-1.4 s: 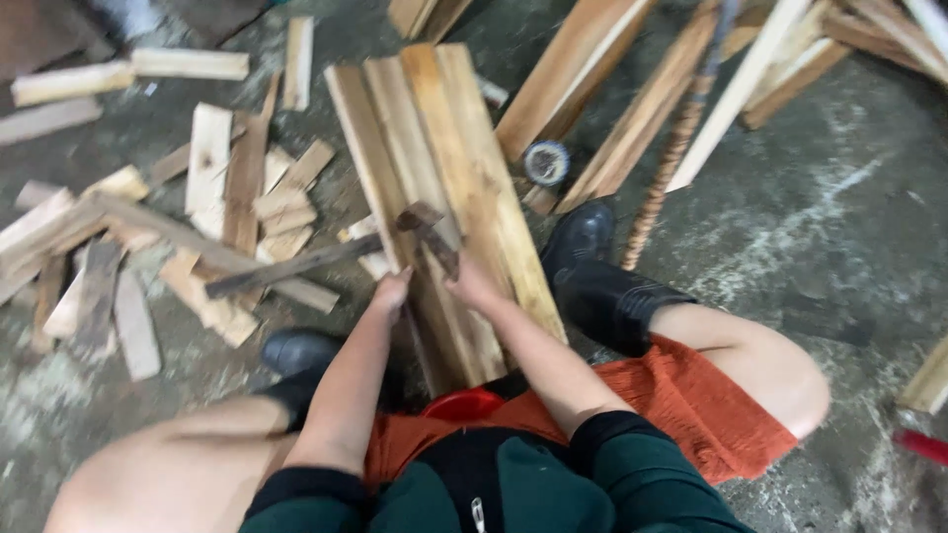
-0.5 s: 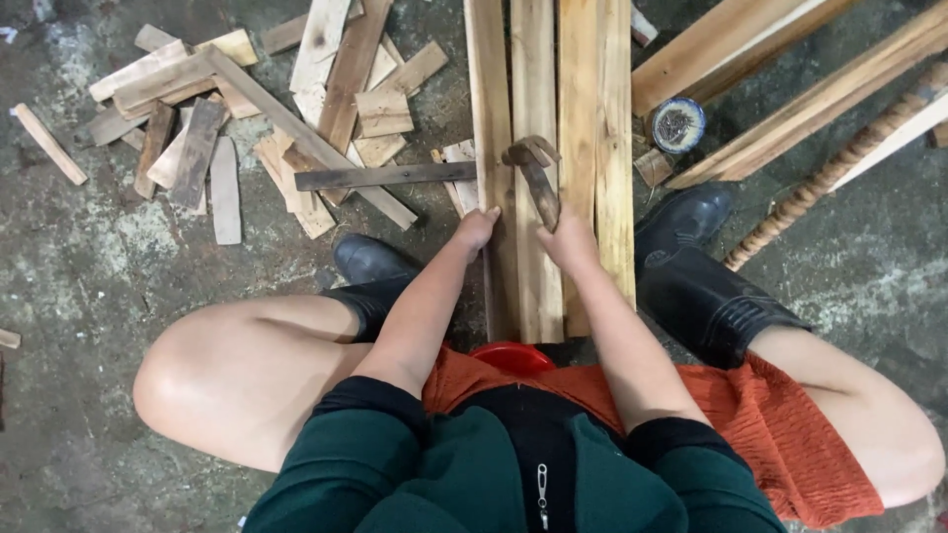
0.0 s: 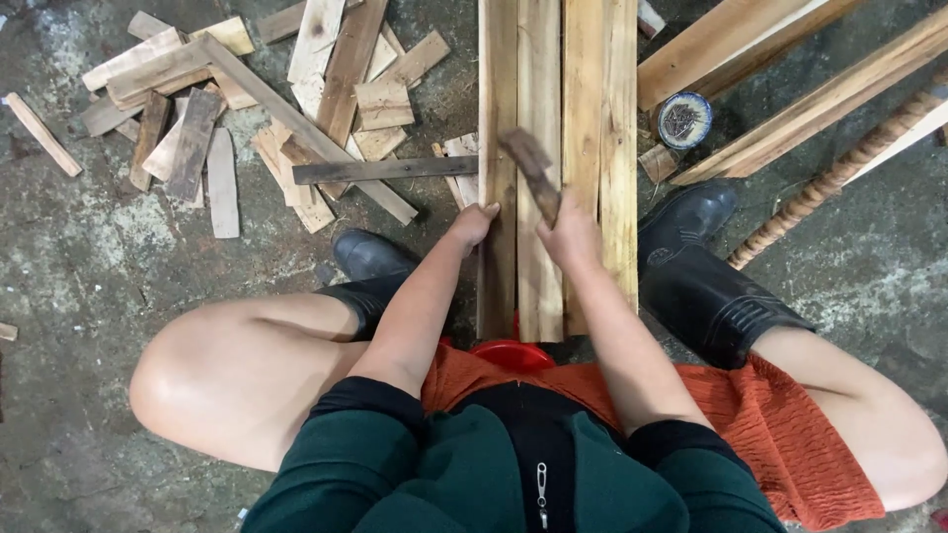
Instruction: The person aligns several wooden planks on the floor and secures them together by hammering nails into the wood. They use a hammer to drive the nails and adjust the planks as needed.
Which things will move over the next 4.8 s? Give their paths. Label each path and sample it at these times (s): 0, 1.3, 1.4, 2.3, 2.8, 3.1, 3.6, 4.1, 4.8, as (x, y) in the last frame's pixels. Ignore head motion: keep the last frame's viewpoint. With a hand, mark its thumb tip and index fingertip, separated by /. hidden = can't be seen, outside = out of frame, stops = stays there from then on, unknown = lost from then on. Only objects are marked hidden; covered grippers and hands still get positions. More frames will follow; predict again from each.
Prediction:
claw hammer with wooden handle: (544, 190) (536, 197) (535, 198) (565, 172) (536, 177) (536, 177) (569, 180) (574, 189) (574, 189)
right hand: (537, 223)/(557, 209) (531, 233)/(545, 216) (531, 233)/(545, 215) (556, 202)/(576, 188) (535, 212)/(550, 194) (536, 215)/(552, 197) (562, 204)/(588, 186) (501, 174)/(511, 167) (508, 163)/(514, 162)

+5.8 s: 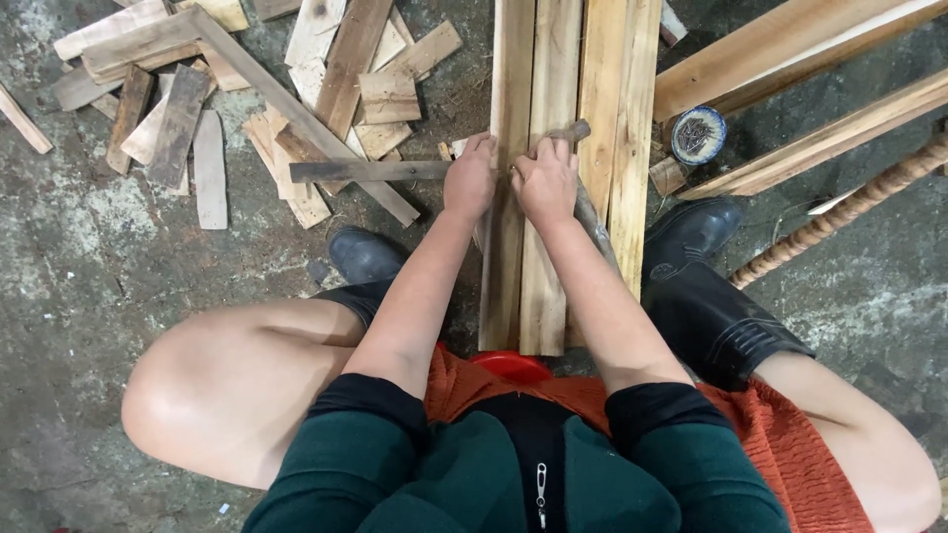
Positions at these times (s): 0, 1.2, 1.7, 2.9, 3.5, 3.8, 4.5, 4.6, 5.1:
claw hammer with wooden handle: (582, 200) (578, 192) (569, 191) (559, 195) (541, 194) (566, 178) (572, 191) (544, 195) (555, 190)
left hand: (491, 169)/(492, 141) (513, 167)/(510, 167) (515, 169)/(508, 165) (493, 180)/(479, 173) (500, 186)/(488, 176) stops
right hand: (514, 173)/(520, 173) (563, 213)/(598, 177) (554, 211)/(573, 198) (537, 215)/(561, 209) (524, 212)/(548, 206) (539, 196)/(570, 191) (542, 206)/(575, 203) (526, 215)/(549, 211) (534, 208)/(564, 208)

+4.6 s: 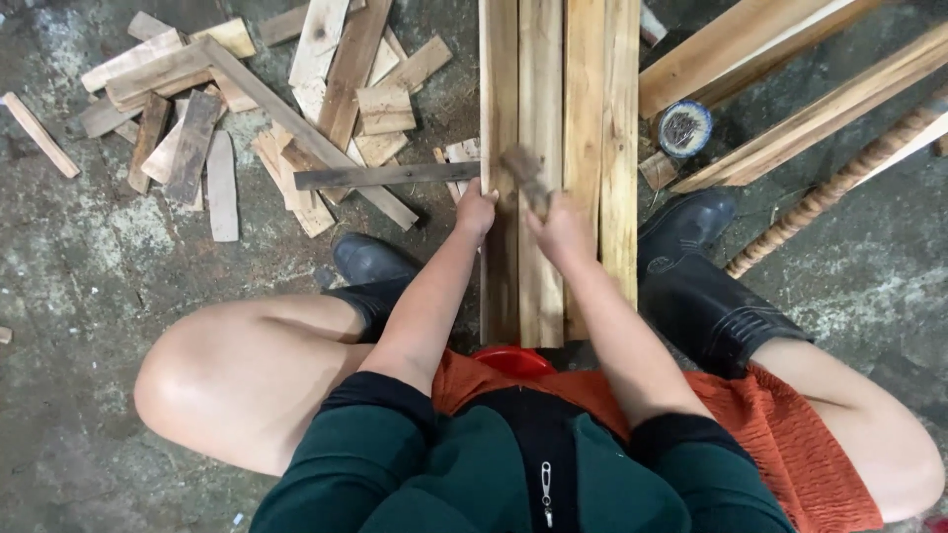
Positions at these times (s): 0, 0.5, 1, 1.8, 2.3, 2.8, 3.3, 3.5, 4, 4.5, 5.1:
claw hammer with wooden handle: (536, 192) (545, 187) (561, 188) (540, 184) (551, 185) (544, 185) (607, 177) (615, 181) (678, 177) (689, 171) (739, 188)
panel of wooden planks: (560, 154) (561, 155) (560, 152) (560, 151) (559, 153) (563, 152) (561, 151) (560, 154) (554, 150) (523, 131) (512, 114)
dark flat metal bar: (388, 175) (388, 175) (388, 175) (388, 175) (388, 175) (388, 175) (382, 155) (384, 155) (382, 173) (376, 203) (387, 235)
left hand: (500, 190)/(490, 180) (500, 189)/(491, 179) (500, 189)/(493, 184) (500, 189)/(485, 176) (495, 190)/(485, 180) (499, 185)/(487, 177) (423, 163)/(417, 119) (417, 165)/(419, 147) (418, 177)/(417, 160) (412, 194)/(403, 176) (420, 205)/(414, 198)
right hand: (520, 213)/(543, 208) (527, 205)/(556, 204) (539, 205)/(570, 199) (524, 204)/(555, 196) (532, 205)/(559, 201) (531, 206)/(554, 204) (587, 191)/(607, 197) (599, 190)/(615, 198) (647, 176)/(665, 183) (674, 160)/(682, 183) (709, 169)/(721, 184)

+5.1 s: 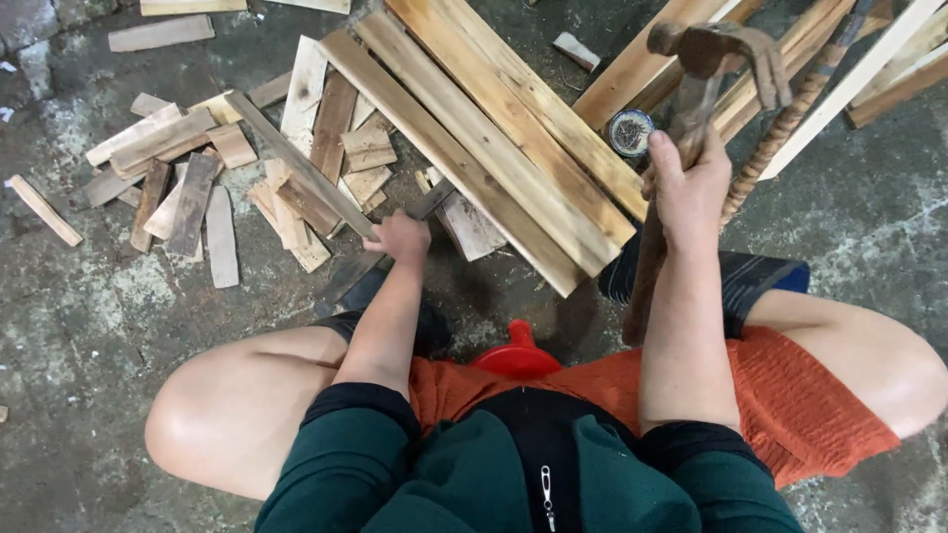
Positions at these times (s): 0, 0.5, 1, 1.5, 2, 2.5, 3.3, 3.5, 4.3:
claw hammer with wooden handle: (683, 141) (672, 138) (587, 137) (573, 145) (532, 192) (528, 195) (525, 188) (569, 157) (514, 199)
panel of wooden planks: (486, 130) (483, 143) (509, 144) (502, 143) (505, 129) (493, 131) stops
dark flat metal bar: (390, 241) (417, 244) (419, 267) (445, 274) (461, 261) stops
left hand: (413, 224)/(406, 221) (426, 242)/(417, 237) (412, 283)/(411, 287) (441, 291)/(438, 298) (453, 283)/(450, 287) (457, 281)/(458, 285) stops
right hand: (655, 128)/(669, 142) (647, 130)/(667, 140) (559, 137)/(574, 138) (556, 145)/(564, 139) (522, 206)/(539, 196) (515, 206)/(531, 199) (514, 204)/(529, 194) (554, 165)/(563, 166) (502, 214)/(524, 203)

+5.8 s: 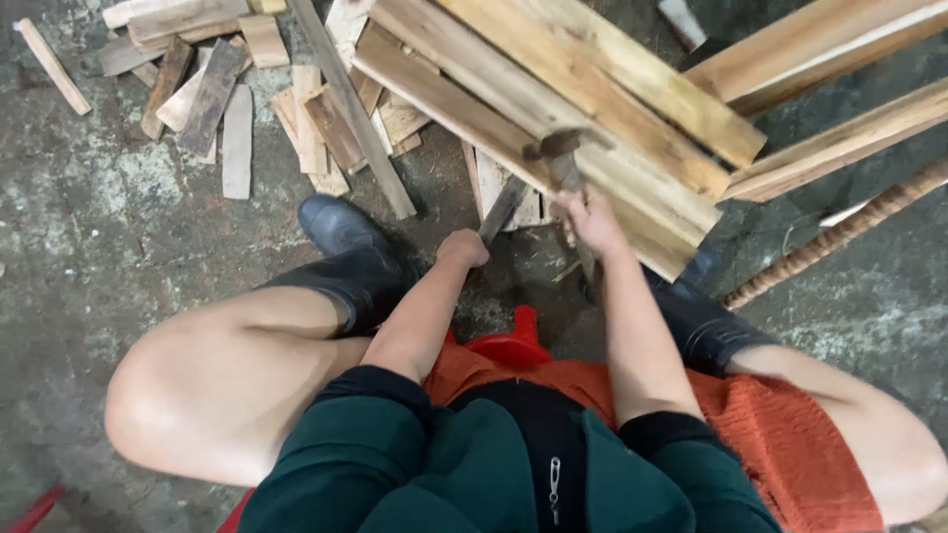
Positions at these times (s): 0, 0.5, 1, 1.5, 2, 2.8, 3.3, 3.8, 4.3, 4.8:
claw hammer with wooden handle: (572, 190) (567, 187) (638, 167) (609, 160) (565, 182) (594, 155) (754, 65) (726, 93) (483, 117) (449, 145)
left hand: (478, 255)/(477, 256) (482, 251)/(481, 254) (478, 261)/(479, 257) (479, 261)/(478, 258) (484, 259)/(476, 257) (484, 263)/(480, 262) (492, 265)/(484, 258) stops
right hand: (560, 190)/(568, 204) (548, 201)/(569, 203) (607, 169)/(625, 169) (588, 165)/(605, 157) (554, 192)/(571, 193) (581, 180)/(617, 106) (633, 160)/(643, 101) (628, 103)/(652, 105) (517, 161)/(515, 140) (483, 167)/(469, 138)

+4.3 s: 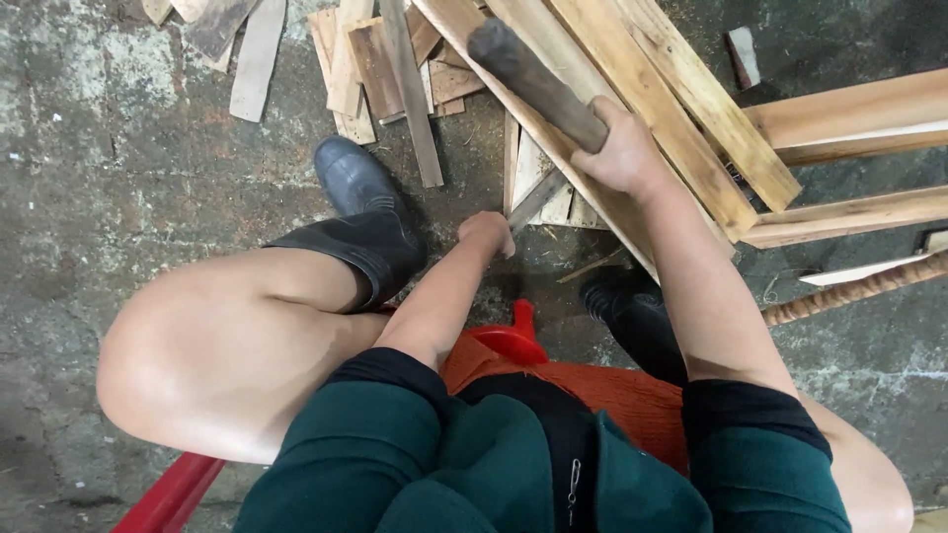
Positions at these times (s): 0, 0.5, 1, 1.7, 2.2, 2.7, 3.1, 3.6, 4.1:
claw hammer with wooden handle: (555, 101) (507, 120) (516, 131) (507, 117) (505, 99) (504, 85) (509, 99) (505, 86) (522, 56)
left hand: (506, 257)/(497, 242) (506, 256)/(500, 241) (496, 240)/(491, 243) (476, 98)/(477, 95) (475, 89)/(469, 81) (487, 69)/(470, 71) (497, 77)/(481, 97) (488, 71)/(481, 70) (496, 33)/(489, 54)
right hand: (578, 156)/(582, 135) (538, 152)/(529, 118) (535, 170)/(536, 131) (583, 161)/(605, 123) (601, 157)/(632, 141) (596, 153)/(630, 137) (592, 162)/(637, 151) (592, 163)/(634, 150) (597, 158)/(637, 142)

